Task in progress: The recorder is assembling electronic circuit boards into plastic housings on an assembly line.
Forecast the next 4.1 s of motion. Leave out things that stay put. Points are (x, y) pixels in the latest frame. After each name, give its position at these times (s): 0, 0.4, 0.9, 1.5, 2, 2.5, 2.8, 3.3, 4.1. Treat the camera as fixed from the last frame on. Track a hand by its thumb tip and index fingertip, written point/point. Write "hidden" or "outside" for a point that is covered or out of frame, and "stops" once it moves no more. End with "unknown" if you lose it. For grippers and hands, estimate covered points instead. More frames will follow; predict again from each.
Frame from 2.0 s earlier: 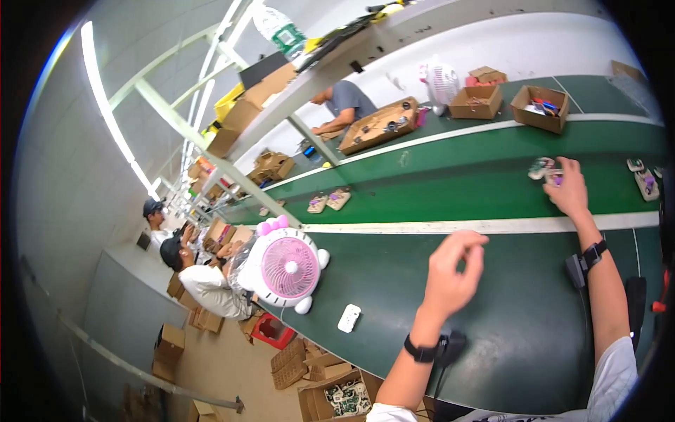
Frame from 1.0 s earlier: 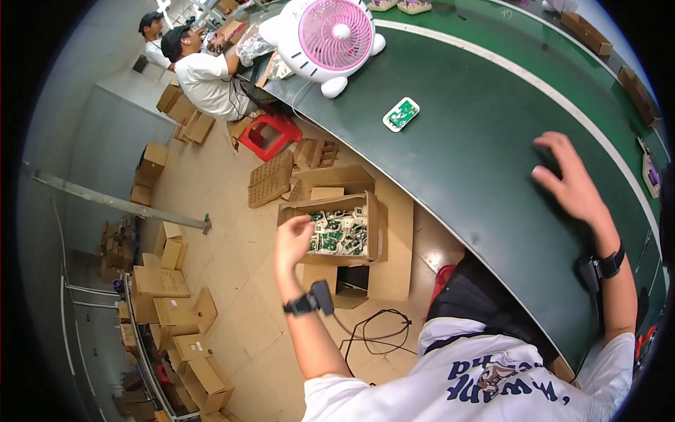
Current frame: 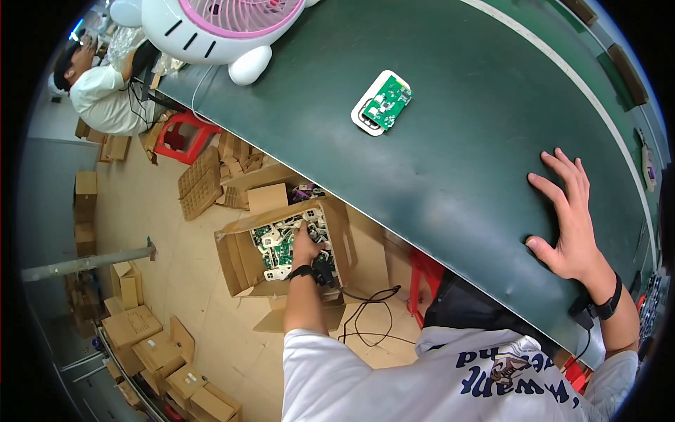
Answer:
bunch of green circuit boards on white panels: (309, 230) (293, 245) (400, 89) (434, 57) stops
green circuit board on white panel: hidden hidden (389, 131) (387, 79) (611, 117) (607, 113) stops
left hand: (326, 248)/(308, 223) (304, 255)/(287, 235) (403, 132)/(363, 73) (390, 85)/(355, 45) (608, 117)/(620, 112) (603, 118)/(600, 99) (604, 118)/(599, 101) (603, 112)/(598, 97) (602, 113)/(596, 108)
right hand: (527, 241)/(538, 179) (527, 239)/(533, 180) (541, 203)/(546, 163) (584, 119)/(572, 118) (619, 118)/(605, 112) (618, 122)/(613, 113) (618, 119)/(613, 111) stops

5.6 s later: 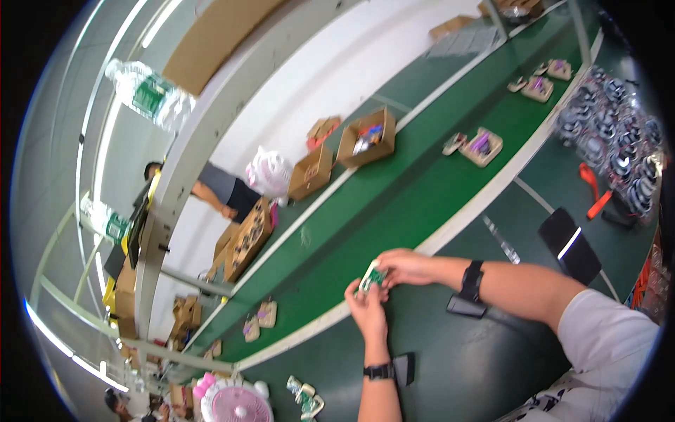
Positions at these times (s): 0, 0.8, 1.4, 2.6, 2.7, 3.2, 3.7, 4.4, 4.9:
green circuit board on white panel: (372, 276) (369, 279) hidden hidden hidden (369, 278) (346, 289) (306, 326) (308, 322)
beige housing with purple battery: (267, 313) (267, 313) (267, 313) (267, 313) (267, 313) (267, 313) (267, 313) (298, 283) (318, 281)
left hand: (373, 284)/(360, 280) (366, 285)/(354, 284) (348, 299)/(346, 286) (375, 286)/(373, 275) (369, 284)/(367, 281) (370, 282)/(365, 276) (341, 293)/(343, 292) (301, 335)/(304, 332) (303, 331)/(300, 328)
right hand: (377, 265)/(374, 269) (372, 267)/(371, 274) (354, 281)/(349, 281) (372, 278)/(365, 275) (368, 278)/(361, 276) (379, 258)/(376, 262) (379, 268)/(381, 263) (312, 310)/(292, 302) (325, 290)/(320, 285)

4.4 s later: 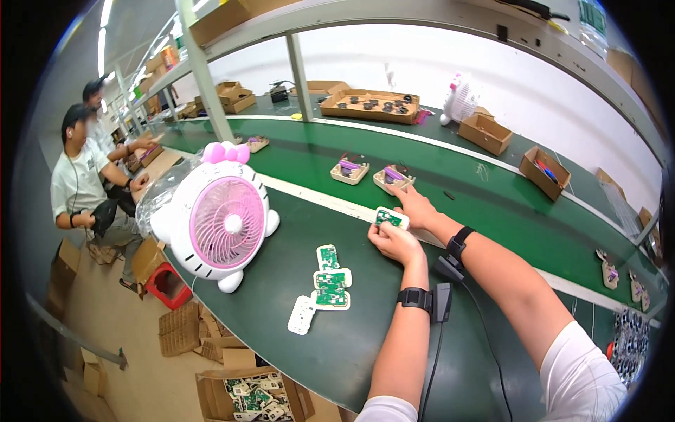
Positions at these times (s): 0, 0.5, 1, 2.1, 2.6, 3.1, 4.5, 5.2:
green circuit board on white panel: (391, 219) (395, 218) (462, 229) (495, 253) (495, 254) (504, 262) (493, 264) (505, 261)
beige housing with purple battery: (392, 179) (428, 201) (525, 286) (535, 300) stops
left hand: (380, 222)/(376, 221) (383, 220)/(376, 213) (461, 226)/(454, 217) (495, 251)/(492, 239) (493, 251)/(493, 239) (504, 260)/(506, 245) (501, 257)/(496, 252) (511, 259)/(504, 252)
right hand: (397, 212)/(389, 187) (439, 214)/(442, 206) (531, 305)/(536, 299) (514, 279)/(513, 276) (517, 275)/(515, 272) (515, 272)/(510, 276) (507, 265)/(504, 274) (512, 267)/(508, 277)

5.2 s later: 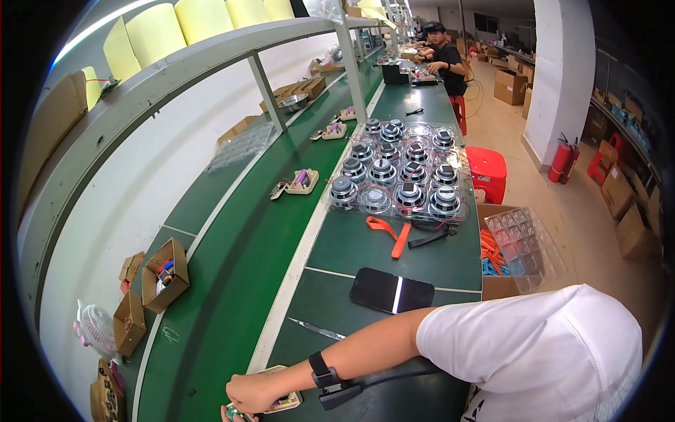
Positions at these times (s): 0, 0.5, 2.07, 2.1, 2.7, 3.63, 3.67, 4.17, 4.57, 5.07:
green circuit board on white panel: (237, 414) (238, 406) (245, 404) (245, 404) (247, 402) (249, 400) (248, 399) (249, 397) (246, 399) (245, 401)
left hand: (234, 413)/(229, 406) (239, 409)/(225, 396) (246, 404)/(229, 396) (247, 404)/(230, 396) (256, 402)/(233, 394) (262, 400)/(235, 394) (263, 399)/(235, 393) (265, 398)/(236, 392) (256, 402)/(231, 394) (252, 405)/(228, 395)
right hand: (243, 405)/(255, 409) (238, 395)/(241, 391) (258, 395)/(251, 386) (258, 396)/(251, 386) (259, 393)/(252, 384) (261, 393)/(252, 383) (260, 393)/(252, 383) (260, 392)/(252, 383) (256, 392)/(251, 389) (255, 392)/(249, 382)

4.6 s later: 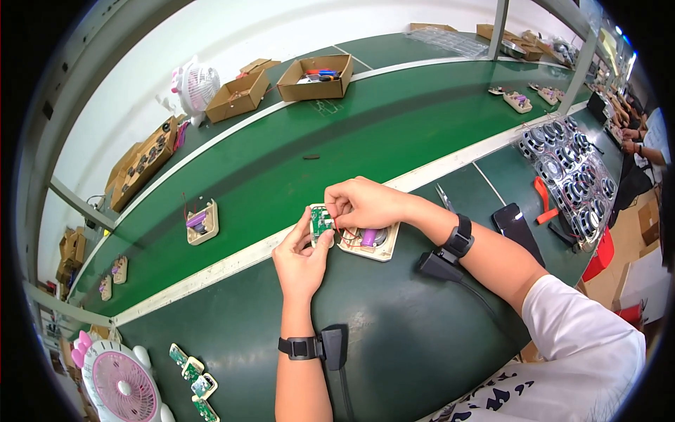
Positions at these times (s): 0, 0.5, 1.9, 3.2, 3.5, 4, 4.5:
green circuit board on white panel: (321, 224) (310, 229) (306, 230) (296, 247) (300, 240) (351, 141) (362, 132)
beige housing with purple battery: (368, 237) (368, 237) (368, 237) (368, 237) (360, 241) (376, 155) (392, 154)
left hand: (328, 234)/(309, 209) (322, 233)/(307, 208) (326, 235)/(313, 212) (326, 238)/(317, 214) (322, 234)/(310, 214) (314, 229)/(311, 224) (303, 224)/(307, 236)
right hand: (339, 224)/(338, 218) (339, 223)/(344, 210) (335, 227)/(339, 210) (340, 225)/(339, 209) (357, 252)/(342, 210) (367, 169)/(377, 127) (334, 189)/(337, 160)

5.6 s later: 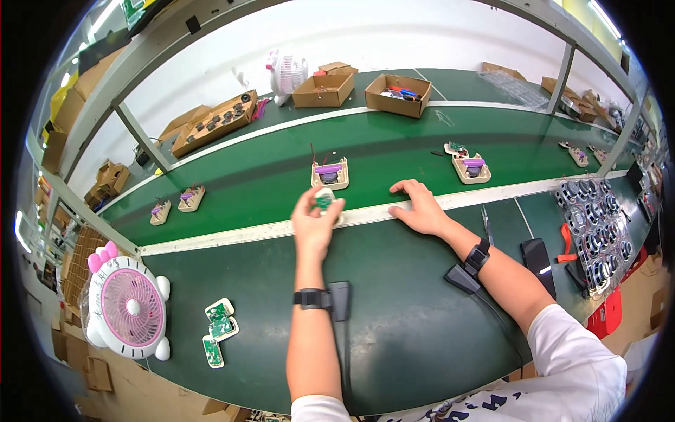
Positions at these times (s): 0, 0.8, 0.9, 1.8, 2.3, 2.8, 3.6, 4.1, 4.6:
green circuit board on white panel: (325, 200) (308, 212) (309, 213) (324, 200) (337, 201) (341, 202) (344, 200) (348, 201) (350, 201)
beige housing with purple battery: (330, 173) (337, 178) (346, 179) (402, 231) stops
left hand: (335, 205)/(315, 191) (298, 201)/(303, 202) (296, 204)/(301, 202) (318, 199)/(314, 196) (330, 205)/(324, 202) (335, 207)/(331, 194) (340, 206)/(335, 193) stops
right hand: (391, 211)/(391, 192) (351, 193)/(353, 185) (360, 195)/(362, 188) (364, 213)/(364, 202) (358, 202)/(358, 201) (356, 205)/(357, 202) (358, 203)/(360, 208) stops

